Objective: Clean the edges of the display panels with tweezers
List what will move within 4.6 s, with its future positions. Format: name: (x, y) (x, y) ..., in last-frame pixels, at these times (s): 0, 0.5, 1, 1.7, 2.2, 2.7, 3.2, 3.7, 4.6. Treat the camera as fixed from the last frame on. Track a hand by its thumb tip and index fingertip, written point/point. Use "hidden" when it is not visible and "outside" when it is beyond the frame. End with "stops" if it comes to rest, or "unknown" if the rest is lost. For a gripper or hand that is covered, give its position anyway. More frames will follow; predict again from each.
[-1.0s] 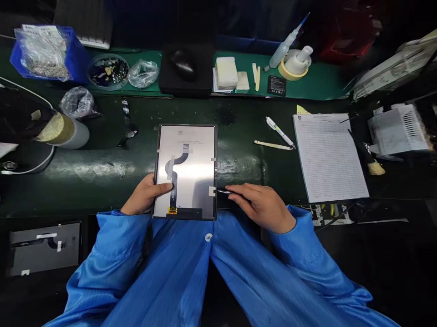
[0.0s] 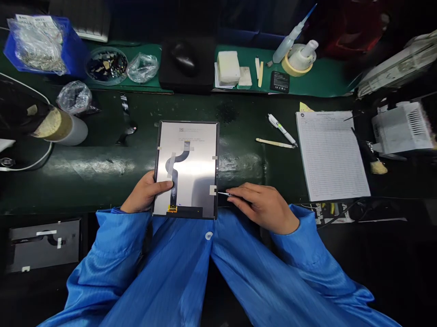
metal tweezers: (227, 193) (228, 202) (227, 192) (227, 192) (228, 197) (229, 194) (227, 193) (225, 200) (238, 177)
right hand: (231, 198)/(223, 194) (233, 203)/(221, 198) (231, 196)/(222, 192) (231, 197)/(222, 193) (232, 201)/(221, 197) (233, 197)/(222, 193) (230, 198)/(221, 192) (228, 202)/(219, 198) (240, 182)/(230, 176)

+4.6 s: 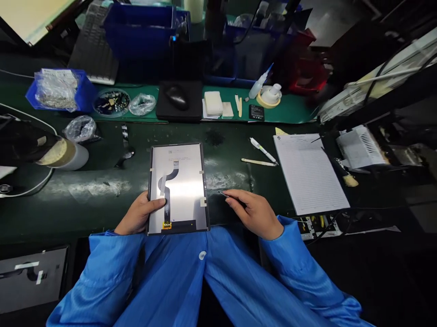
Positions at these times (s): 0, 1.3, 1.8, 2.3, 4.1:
silver-backed display panel with ribbon cable: (178, 188) (176, 195) (175, 194) (175, 174) (176, 133)
metal tweezers: (227, 195) hidden hidden (235, 158) (249, 166)
left hand: (169, 199)/(169, 194) (170, 200)/(170, 203) (169, 199)/(170, 202) (170, 185)/(169, 181) (177, 156)/(176, 159)
right hand: (229, 200)/(219, 195) (228, 144)/(221, 149) (225, 137)/(219, 133) (232, 157)/(228, 156) unknown

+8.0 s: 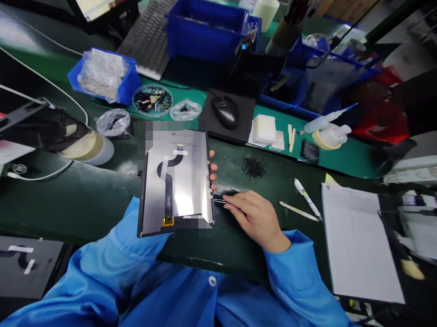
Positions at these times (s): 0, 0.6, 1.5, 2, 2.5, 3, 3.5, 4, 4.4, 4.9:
left hand: (190, 153)/(212, 153) (189, 154)/(215, 157) (188, 156)/(217, 158) stops
right hand: (227, 205)/(217, 198) (226, 208)/(215, 203) (225, 211)/(215, 207) stops

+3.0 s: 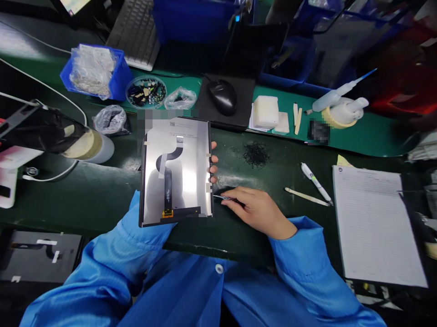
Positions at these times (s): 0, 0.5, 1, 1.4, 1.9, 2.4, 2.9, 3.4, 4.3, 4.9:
right hand: (224, 200)/(218, 197) (225, 199)/(219, 197) (225, 200)/(218, 198) (225, 200)/(219, 197) (225, 200)/(216, 199) (225, 199)/(218, 197) (225, 200)/(217, 199) (223, 204)/(217, 198) (224, 201)/(216, 198) (223, 208)/(214, 205)

